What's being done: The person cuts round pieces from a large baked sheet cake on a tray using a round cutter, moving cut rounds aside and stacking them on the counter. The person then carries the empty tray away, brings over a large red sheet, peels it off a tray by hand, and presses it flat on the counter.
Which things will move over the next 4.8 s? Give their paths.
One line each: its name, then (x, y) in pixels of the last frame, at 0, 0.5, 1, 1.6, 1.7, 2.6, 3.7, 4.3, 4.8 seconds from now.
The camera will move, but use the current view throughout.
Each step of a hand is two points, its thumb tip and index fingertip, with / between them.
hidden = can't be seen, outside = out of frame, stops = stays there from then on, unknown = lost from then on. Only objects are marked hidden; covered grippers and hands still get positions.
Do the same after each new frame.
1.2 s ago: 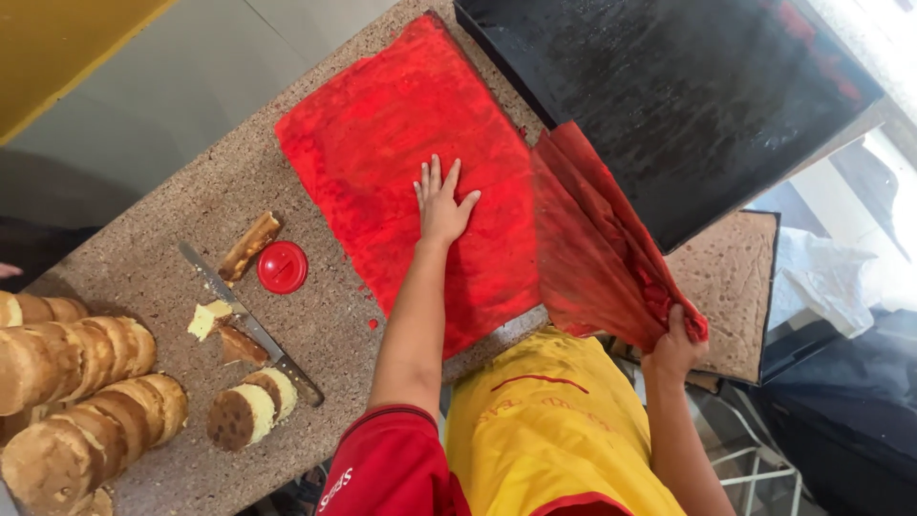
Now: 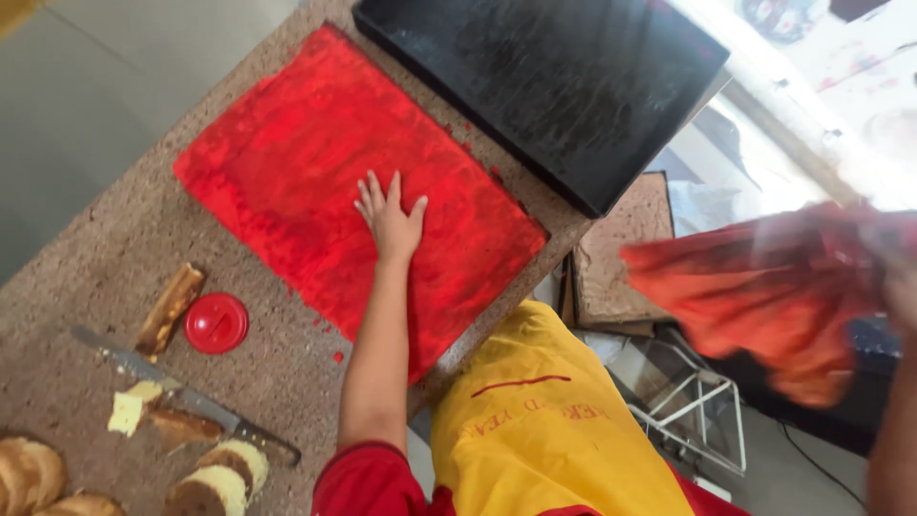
red-stained baking paper: (767, 294) (603, 89) (562, 66) outside outside (552, 104) (518, 77) (547, 42) (547, 42)
red sheet cake: (358, 201) (358, 201) (358, 201) (358, 201) (358, 201) (358, 201) (358, 201) (421, 207) (440, 204)
left hand: (428, 200)/(398, 171) (559, 190)/(523, 168) (700, 116)/(645, 71) outside outside (555, 12)/outside (621, 112)/(578, 58) (531, 305)/(526, 306) (552, 281)/(539, 264)
right hand: (859, 258)/(839, 251) outside (737, 10)/(709, 24) outside outside outside (643, 75)/(626, 17) (448, 98)/(450, 75) (437, 111)/(421, 117)

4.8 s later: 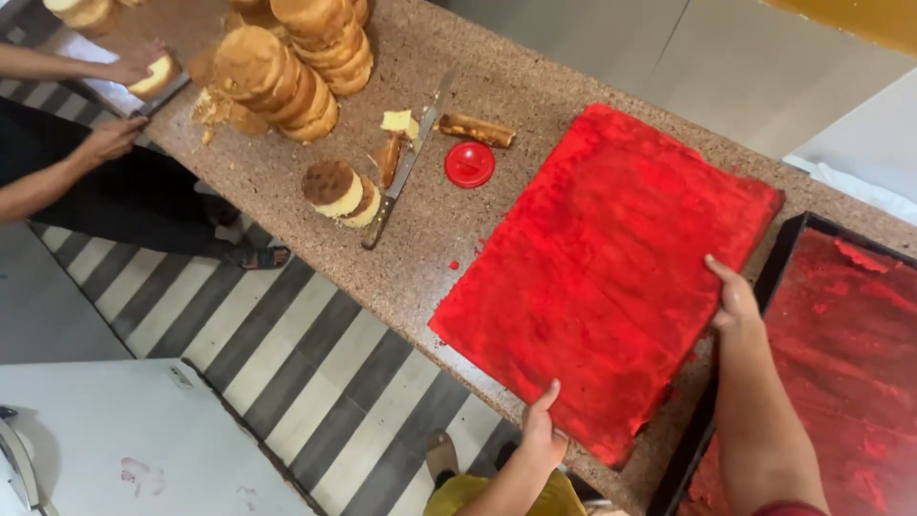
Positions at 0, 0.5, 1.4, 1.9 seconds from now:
red sheet cake: (609, 280) (589, 217) (570, 320) hidden
round red plastic lid: (468, 163) (468, 163) (504, 177) (409, 359)
left hand: (549, 380)/(563, 371) (481, 375)/(511, 411) (484, 186)/(478, 173) (410, 357)/(407, 358)
right hand: (705, 256)/(696, 245) (634, 88)/(658, 54) outside outside

